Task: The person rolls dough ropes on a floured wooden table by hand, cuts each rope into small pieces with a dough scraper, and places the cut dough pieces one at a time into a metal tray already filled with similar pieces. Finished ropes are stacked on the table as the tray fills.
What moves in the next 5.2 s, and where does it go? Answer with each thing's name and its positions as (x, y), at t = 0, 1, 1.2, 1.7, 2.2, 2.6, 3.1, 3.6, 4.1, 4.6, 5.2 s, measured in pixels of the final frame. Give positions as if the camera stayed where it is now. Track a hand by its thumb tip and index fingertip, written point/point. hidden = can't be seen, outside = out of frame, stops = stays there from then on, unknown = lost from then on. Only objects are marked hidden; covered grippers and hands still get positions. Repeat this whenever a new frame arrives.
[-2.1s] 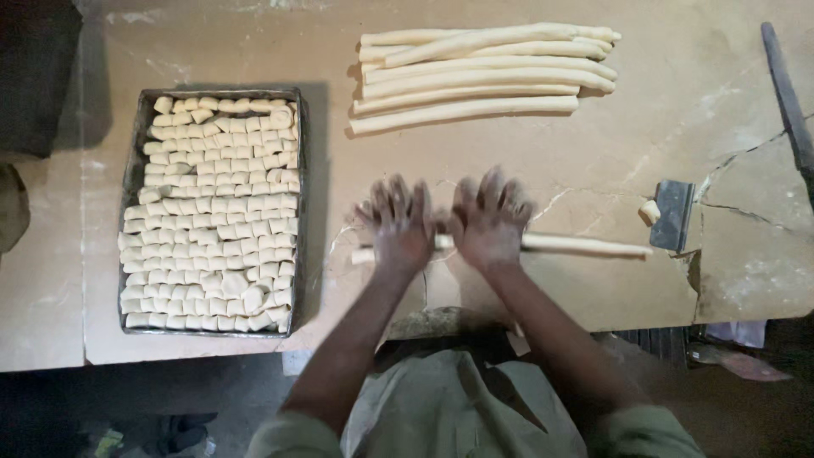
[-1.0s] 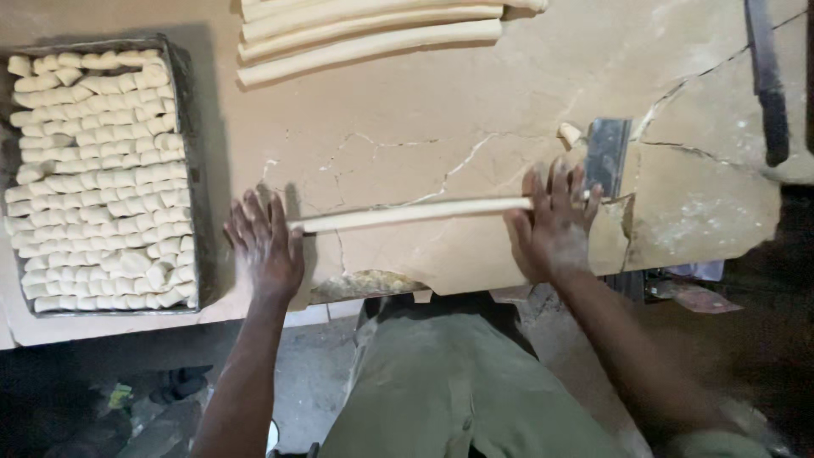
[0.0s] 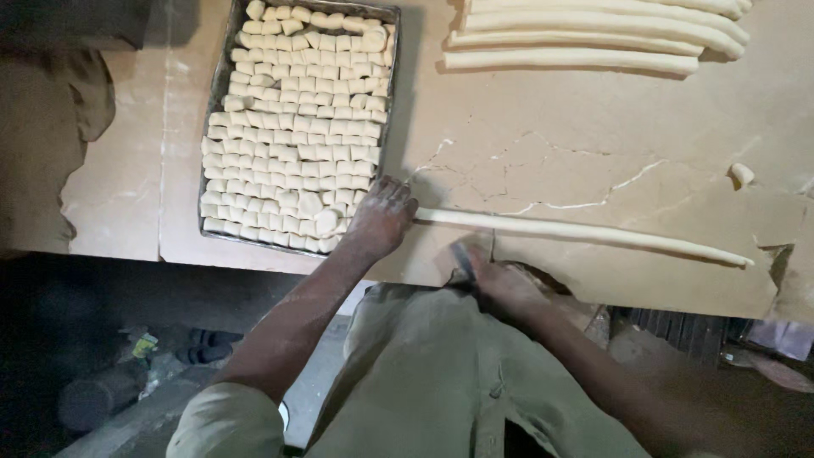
metal dough scraper: (464, 262) (490, 216) (516, 218) (552, 224) (588, 229) (624, 232) (670, 241) (707, 248) (747, 242) (809, 231) (809, 231)
small dough lump: (741, 174) (741, 174) (741, 174) (741, 174) (741, 174) (741, 174) (741, 174) (741, 174) (741, 174) (741, 174) (761, 142)
left hand: (411, 217)/(409, 207) (457, 231)/(458, 209) (471, 232)/(473, 209) (504, 238)/(507, 213) (542, 244)/(543, 213) (569, 246)/(569, 220) (609, 251)/(610, 224) (655, 260)/(658, 231) (686, 263)/(688, 240) (748, 236)/(745, 222) (751, 148)/(744, 146)
right hand: (483, 282)/(483, 242) (494, 248)/(514, 204) (507, 242)/(522, 208) (544, 247)/(560, 214) (583, 252)/(599, 220) (610, 253)/(622, 222) (648, 256)/(663, 234) (684, 269)/(706, 243) (730, 262)/(750, 240) (752, 237)/(754, 223) (755, 157)/(763, 141)

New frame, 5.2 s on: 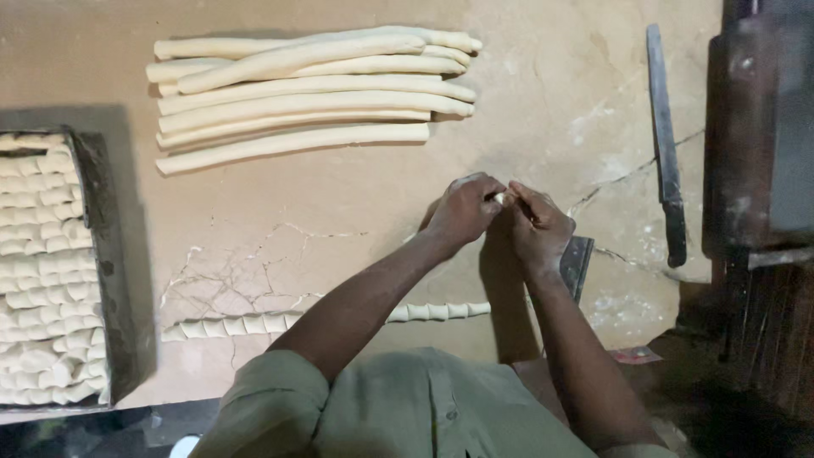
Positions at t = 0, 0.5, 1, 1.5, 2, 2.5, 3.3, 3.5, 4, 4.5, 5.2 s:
dough rope: (327, 319) (327, 319) (321, 312) (237, 273) (3, 250) hidden hidden hidden hidden hidden hidden
dough rope: (293, 140) (293, 140) (293, 140) (293, 140) (293, 140) (293, 140) (293, 140) (293, 140) (293, 140) (293, 140) (329, 232)
small dough lump: (501, 197) (481, 171) (372, 218) (372, 218) (372, 218) (372, 218) (372, 218) (372, 218) (375, 237) (128, 207) hidden
left hand: (504, 196)/(501, 192) (414, 206)/(415, 180) (208, 299)/(183, 266) (235, 274)/(229, 249) (22, 272)/outside (118, 268)/(87, 224) (250, 263)/(240, 235) (62, 231)/(34, 202) (42, 250)/(22, 214) (74, 266)/(58, 220) (292, 277)/(264, 240)
right hand: (515, 200)/(518, 184) (479, 199)/(485, 166) (390, 242)/(408, 199) (272, 280)/(273, 254) (68, 295)/(44, 242) (218, 319)/(212, 289) (277, 254)/(261, 240) (98, 222)/(67, 205) (343, 236)/(357, 200) (136, 222)/(123, 192) (411, 282)/(412, 258)

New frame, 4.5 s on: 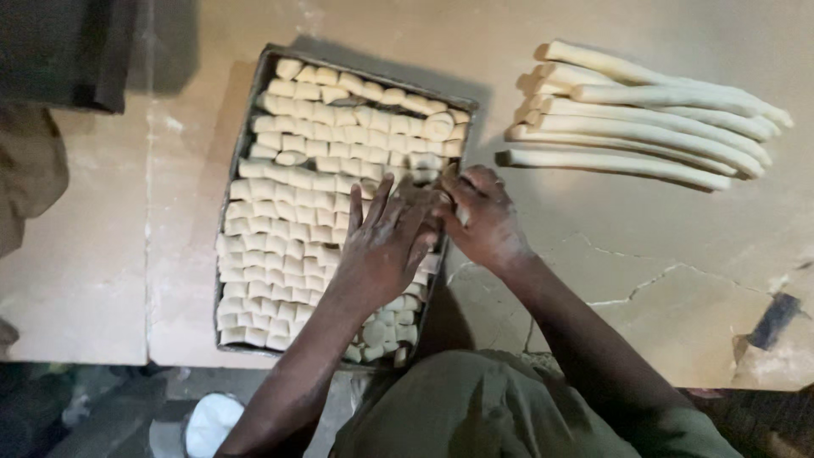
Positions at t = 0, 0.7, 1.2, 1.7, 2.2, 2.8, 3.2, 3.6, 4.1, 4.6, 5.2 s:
metal dough scraper: (773, 321) (773, 321) (773, 321) (773, 321) (773, 321) (773, 321) (773, 321) (773, 321) (773, 321) (776, 301) (499, 315)
dough rope: (617, 162) (590, 246) (588, 283) (578, 303) (592, 258) (580, 293) (577, 297) (580, 322) (590, 297) (565, 306) (582, 309)
left hand: (434, 235)/(427, 186) (543, 279)/(548, 242) (625, 281)/(636, 246) (575, 343)/(591, 305) (559, 226)/(570, 185) (506, 279)/(509, 245) (493, 294)/(488, 256) (570, 341)/(576, 310) (575, 293)/(575, 258) (552, 327)/(566, 300) (455, 299)/(456, 279)
right hand: (458, 200)/(465, 170) (642, 305)/(647, 284) (644, 273)/(664, 235) (643, 322)/(666, 290) (647, 221)/(679, 190) (664, 286)/(690, 261) (645, 307)/(670, 272) (639, 343)/(673, 311) (658, 312)/(691, 276) (736, 302)/(767, 301) (489, 331)/(498, 293)

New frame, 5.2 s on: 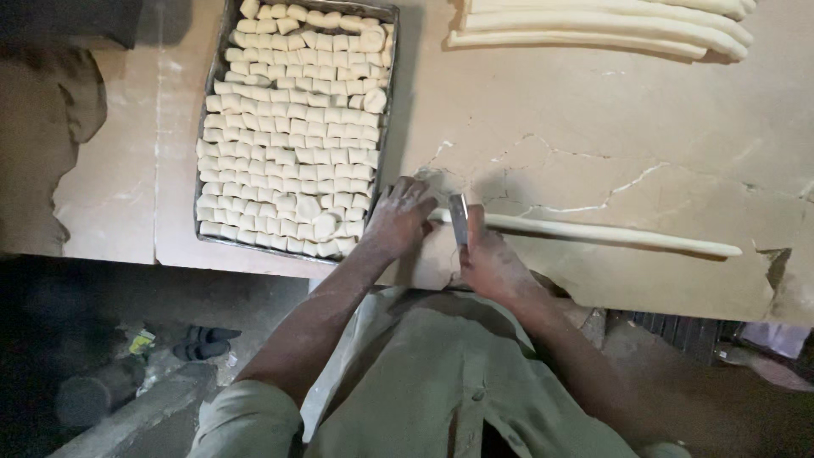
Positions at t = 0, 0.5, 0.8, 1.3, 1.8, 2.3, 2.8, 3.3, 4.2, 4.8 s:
metal dough scraper: (459, 223) (491, 215) (513, 217) (549, 222) (581, 230) (618, 233) (657, 238) (696, 242) (752, 236) (752, 236)
dough rope: (566, 230) (569, 228) (571, 228) (575, 227) (560, 228) (555, 226) (546, 225) (545, 225) (545, 227) (511, 216)
left hand: (430, 227)/(429, 206) (452, 226)/(453, 205) (475, 234)/(476, 204) (507, 235)/(508, 210) (543, 238)/(544, 213) (579, 246)/(580, 216) (619, 251)/(618, 222) (655, 255)/(657, 228) (601, 237)/(593, 194) (489, 218)/(490, 190)
right hand: (465, 255)/(471, 217) (490, 239)/(501, 204) (509, 237)/(521, 205) (547, 242)/(561, 210) (584, 247)/(599, 215) (619, 257)/(627, 219) (649, 264)/(660, 225) (690, 262)/(710, 241) (676, 259)/(675, 236) (526, 232)/(531, 205)

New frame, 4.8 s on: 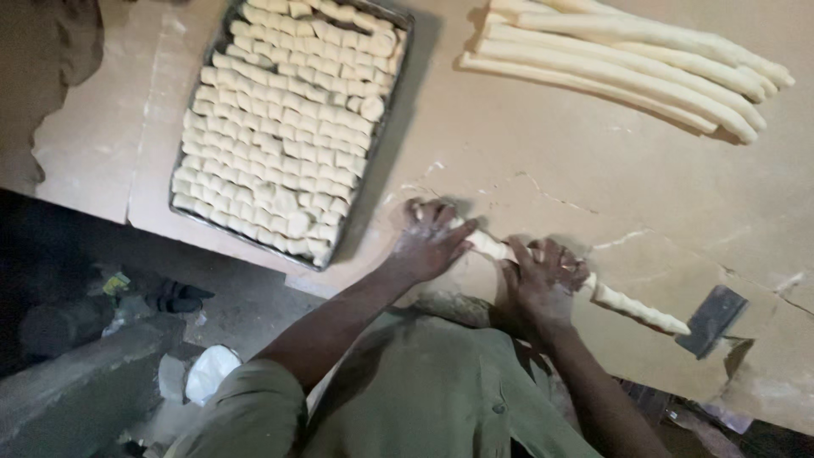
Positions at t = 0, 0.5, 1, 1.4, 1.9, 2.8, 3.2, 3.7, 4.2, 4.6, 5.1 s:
dough rope: (492, 247) (332, 88) (304, 79) hidden hidden hidden hidden hidden hidden hidden hidden
dough rope: (621, 74) (621, 74) (621, 74) (621, 74) (621, 74) (619, 83) (589, 183) (562, 281) (577, 218) (549, 308) (563, 265)
dough rope: (590, 85) (590, 85) (590, 85) (590, 85) (590, 85) (587, 89) (586, 113) stops
left hand: (469, 246)/(476, 217) (310, 104)/(311, 65) (418, 146)/(430, 116) (544, 262)/(552, 242) (533, 268)/(549, 249) (442, 106)/(440, 60) (566, 197)/(575, 154) (555, 303)/(565, 265) (548, 174)/(562, 129) (484, 330)/(501, 290) (470, 235)/(497, 203)
right hand: (503, 267)/(514, 240) (362, 126)/(360, 84) (436, 236)/(433, 210) (615, 324)/(626, 312) (576, 285)/(576, 263) (556, 111)/(605, 69) (662, 298)/(718, 285) (577, 323)/(595, 287) (610, 177)/(638, 140) (513, 322)/(548, 295) (615, 259)/(658, 240)

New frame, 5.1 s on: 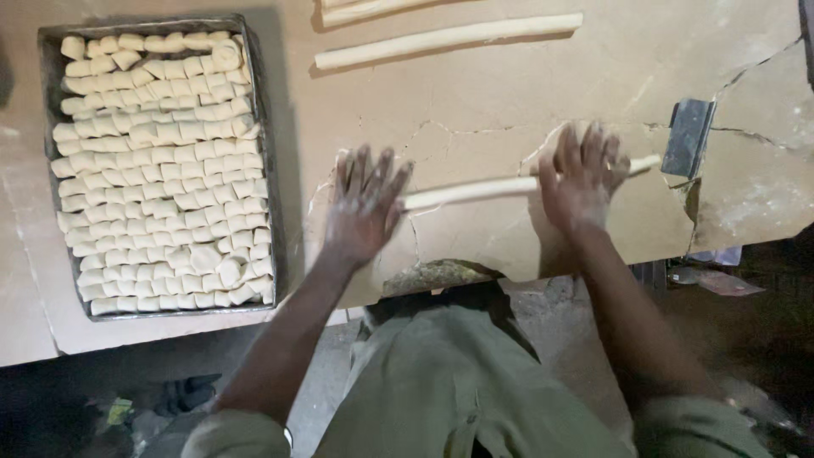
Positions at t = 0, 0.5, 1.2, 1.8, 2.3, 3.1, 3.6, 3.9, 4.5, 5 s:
metal dough scraper: (687, 137) (687, 137) (687, 137) (465, 237) (379, 216) (441, 212) (481, 214) (493, 213) (565, 203) (611, 199)
dough rope: (496, 188) (490, 177) (503, 232) (492, 211) (482, 213) (499, 209) (501, 210) (487, 212) (486, 210) (480, 209)
left hand: (400, 202)/(407, 160) (374, 160)/(350, 118) (440, 277)/(416, 239) (344, 235)/(341, 220) (353, 236)/(350, 214) (410, 232)/(407, 204) (447, 231)/(444, 201) (468, 228)/(464, 197) (512, 224)/(505, 196) (553, 218)/(546, 191)
right hand: (541, 161)/(570, 125) (593, 125)/(619, 87) (634, 204)/(667, 174) (480, 251)/(480, 220) (386, 240)/(390, 201) (448, 230)/(453, 196) (487, 229)/(493, 198) (507, 232)/(511, 201) (553, 223)/(562, 190) (587, 219)/(596, 184)

